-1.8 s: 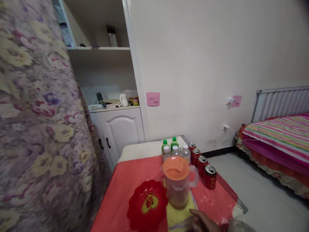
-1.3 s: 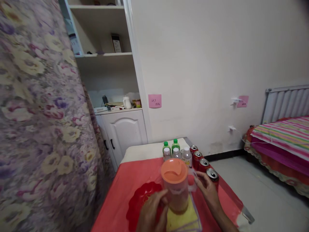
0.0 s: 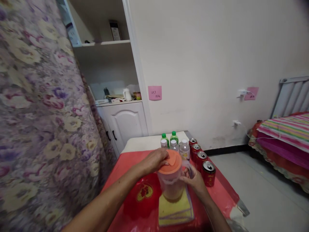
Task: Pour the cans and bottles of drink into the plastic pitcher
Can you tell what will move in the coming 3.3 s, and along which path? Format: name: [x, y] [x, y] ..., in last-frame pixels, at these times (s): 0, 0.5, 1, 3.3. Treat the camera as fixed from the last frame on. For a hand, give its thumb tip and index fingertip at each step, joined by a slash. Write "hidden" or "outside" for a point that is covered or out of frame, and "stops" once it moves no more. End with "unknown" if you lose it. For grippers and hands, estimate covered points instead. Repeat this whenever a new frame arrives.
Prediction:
orange pitcher lid: [169, 162] [170, 162] [167, 150] [133, 200]
left hand: [169, 162]/[167, 163] [168, 162]/[167, 163] [166, 151]/[163, 153] [149, 203]/[152, 194]

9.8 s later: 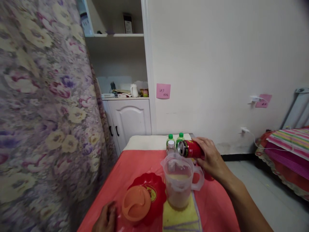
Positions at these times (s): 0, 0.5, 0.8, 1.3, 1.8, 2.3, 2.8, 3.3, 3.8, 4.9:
red can with black top band: [191, 149] [191, 149] [192, 149] [191, 151] [192, 150] [191, 150] [191, 150] [192, 152] [193, 151] [199, 142]
right hand: [198, 155]/[191, 140] [200, 155]/[191, 140] [201, 155]/[192, 139] [201, 155]/[191, 141] [201, 154]/[192, 140] [201, 153]/[191, 140] [202, 153]/[191, 140] [201, 154]/[192, 142] [204, 152]/[193, 140] [209, 143]/[198, 131]

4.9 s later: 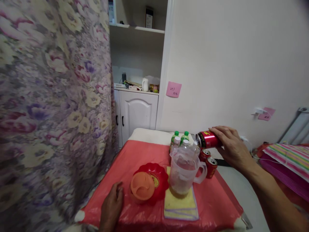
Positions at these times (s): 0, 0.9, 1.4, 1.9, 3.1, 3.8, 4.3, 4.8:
red can with black top band: [209, 139] [199, 142] [193, 146] [188, 149] [189, 152] [194, 152] [197, 149] [217, 180]
right hand: [218, 141]/[209, 129] [206, 141]/[198, 132] [199, 145]/[189, 137] [194, 148]/[182, 140] [197, 152]/[186, 144] [203, 157]/[191, 143] [203, 154]/[197, 140] [221, 193]/[212, 169]

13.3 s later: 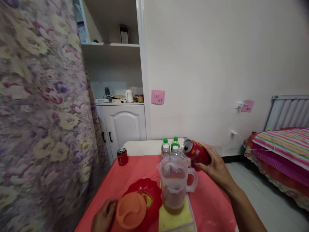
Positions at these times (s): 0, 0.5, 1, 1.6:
red can with yellow lettering: [195, 151] [192, 154] [189, 155] [188, 156]
right hand: [197, 161]/[198, 143] [196, 162]/[193, 145] [196, 163]/[191, 146] [197, 163]/[189, 146]

